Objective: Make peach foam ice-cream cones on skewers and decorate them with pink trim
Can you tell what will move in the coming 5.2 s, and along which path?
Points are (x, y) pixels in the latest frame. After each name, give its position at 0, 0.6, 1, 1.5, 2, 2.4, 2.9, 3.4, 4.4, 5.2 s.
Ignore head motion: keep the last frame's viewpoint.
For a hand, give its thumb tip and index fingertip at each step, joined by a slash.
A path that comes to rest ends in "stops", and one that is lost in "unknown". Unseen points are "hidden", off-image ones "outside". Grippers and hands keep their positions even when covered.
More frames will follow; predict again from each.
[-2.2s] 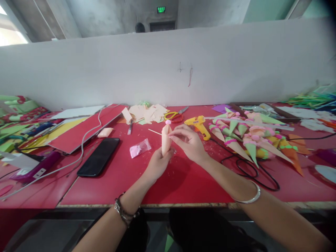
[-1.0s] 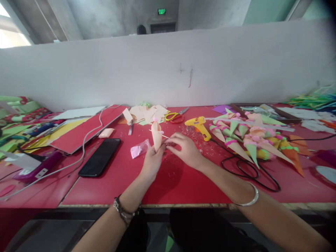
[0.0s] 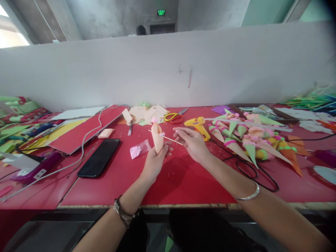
peach foam cone with pink trim: (158, 137) (159, 138) (160, 138) (166, 139) (168, 141) (169, 141) (168, 140) (167, 141) (151, 136) (155, 136)
left hand: (169, 145)/(171, 143) (170, 147)/(173, 146) (170, 146)/(172, 148) (173, 148)/(174, 152) (176, 149)/(176, 158) (177, 151)/(176, 158) (176, 151)/(175, 158) (181, 156)/(178, 165) (164, 141)/(168, 143) (168, 146)/(170, 142)
right hand: (178, 131)/(176, 130) (178, 132)/(175, 131) (175, 135)/(173, 133) (178, 132)/(175, 129) (172, 138)/(168, 137) (172, 139)/(168, 135) (169, 140)/(172, 129) (169, 145)/(163, 134) (165, 150)/(161, 146) (168, 147)/(164, 147)

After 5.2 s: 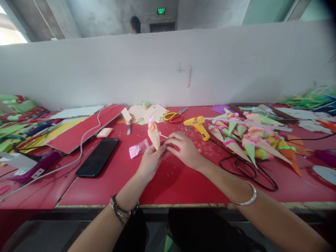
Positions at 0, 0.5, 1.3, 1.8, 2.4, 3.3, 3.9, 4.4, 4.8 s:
peach foam cone with pink trim: (154, 135) (153, 135) (157, 136) (164, 139) (166, 140) (149, 138) (161, 139) (166, 140) (166, 140)
small lump of pink clay: hidden (168, 146) (170, 148) (176, 157) (178, 160) (168, 143) (174, 158) (176, 162) (175, 162)
left hand: (167, 145)/(169, 141) (167, 145)/(168, 141) (169, 147)/(172, 144) (174, 151)/(178, 153) (179, 155)/(181, 156) (168, 146)/(170, 142) (176, 151)/(175, 156) (180, 154)/(177, 159) (179, 155)/(177, 159)
right hand: (167, 146)/(163, 146) (179, 129)/(176, 128) (177, 131)/(176, 133) (171, 139)/(169, 138) (171, 138)/(170, 136) (170, 140)/(170, 142) (177, 132)/(179, 135) (169, 139)/(165, 137) (170, 138)/(172, 134)

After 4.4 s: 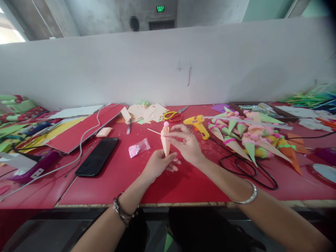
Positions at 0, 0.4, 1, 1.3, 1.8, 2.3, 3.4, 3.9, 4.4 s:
peach foam cone with pink trim: (166, 139) (165, 139) (165, 140) (165, 140) (148, 135) (158, 136) (163, 140) (165, 140) (167, 139)
small lump of pink clay: (175, 161) (175, 161) (173, 162) (174, 162) (163, 143) hidden hidden hidden hidden
left hand: (179, 153)/(177, 158) (178, 154)/(177, 158) (177, 155)/(176, 159) (178, 154)/(176, 159) (163, 142)/(165, 146) (171, 147)/(170, 153) (168, 153)/(165, 157) stops
right hand: (169, 138)/(164, 136) (170, 138)/(171, 134) (169, 138)/(171, 139) (172, 134)/(172, 136) (165, 146)/(162, 144) (180, 127)/(177, 128) (178, 129)/(176, 130) (173, 134)/(170, 133) (169, 138)/(166, 137)

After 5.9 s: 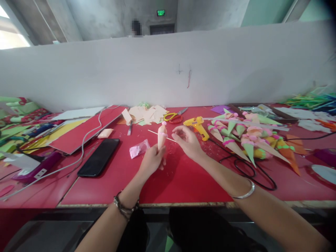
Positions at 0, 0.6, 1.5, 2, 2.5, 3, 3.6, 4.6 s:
peach foam cone with pink trim: (162, 137) (155, 131) (164, 135) (154, 131) (175, 146) (162, 139) (155, 136) (165, 141)
small lump of pink clay: hidden (166, 141) (169, 145) (163, 151) (166, 146) (170, 141) (167, 143) hidden
left hand: (165, 148)/(164, 154) (161, 139)/(163, 150) (172, 148)/(170, 150) (163, 143)/(165, 145) (175, 149)/(173, 169) (170, 146)/(170, 153) (168, 143)/(164, 150) (175, 149)/(165, 156)
right hand: (171, 136)/(172, 134) (167, 142)/(166, 141) (168, 144)/(168, 147) (163, 152)/(161, 151) (179, 139)/(176, 141) (169, 142)/(167, 139) (168, 145)/(165, 146) (175, 133)/(175, 130)

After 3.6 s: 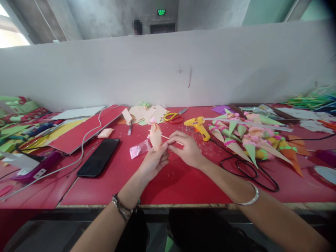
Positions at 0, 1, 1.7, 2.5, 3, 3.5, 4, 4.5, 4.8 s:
peach foam cone with pink trim: (155, 137) (166, 141) (168, 141) (158, 137) (158, 137) (160, 138) (161, 138) (164, 139) (168, 140)
left hand: (169, 143)/(165, 150) (175, 150)/(166, 156) (176, 150)/(169, 157) (169, 143)/(164, 150) (169, 143)/(164, 150) (171, 145)/(164, 152) (172, 145)/(166, 153) (174, 146)/(168, 153) (177, 148)/(170, 156)
right hand: (169, 146)/(166, 147) (176, 133)/(176, 130) (168, 141)/(167, 140) (169, 143)/(167, 139) (169, 142)/(167, 143) (177, 135)/(171, 131) (174, 135)/(175, 134) (174, 135)/(172, 135) (170, 139)/(167, 137)

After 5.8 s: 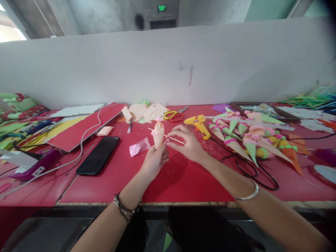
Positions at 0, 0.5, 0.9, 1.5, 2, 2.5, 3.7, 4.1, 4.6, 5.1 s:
peach foam cone with pink trim: (158, 135) (156, 134) (160, 135) (163, 137) (167, 138) (167, 138) (162, 138) stops
left hand: (170, 142)/(164, 149) (169, 140)/(163, 148) (172, 143)/(168, 149) (174, 144)/(166, 152) (178, 146)/(169, 153) (177, 146)/(170, 153) (174, 144)/(165, 152) (176, 146)/(168, 154) (179, 148)/(171, 154) (176, 146)/(169, 153)
right hand: (169, 141)/(167, 138) (169, 141)/(165, 143) (181, 126)/(178, 125) (178, 130)/(175, 126) (172, 139)/(167, 137) (173, 136)/(172, 132) (171, 138)/(167, 136) (171, 139)/(163, 135) (171, 138)/(164, 135) (172, 136)/(172, 136)

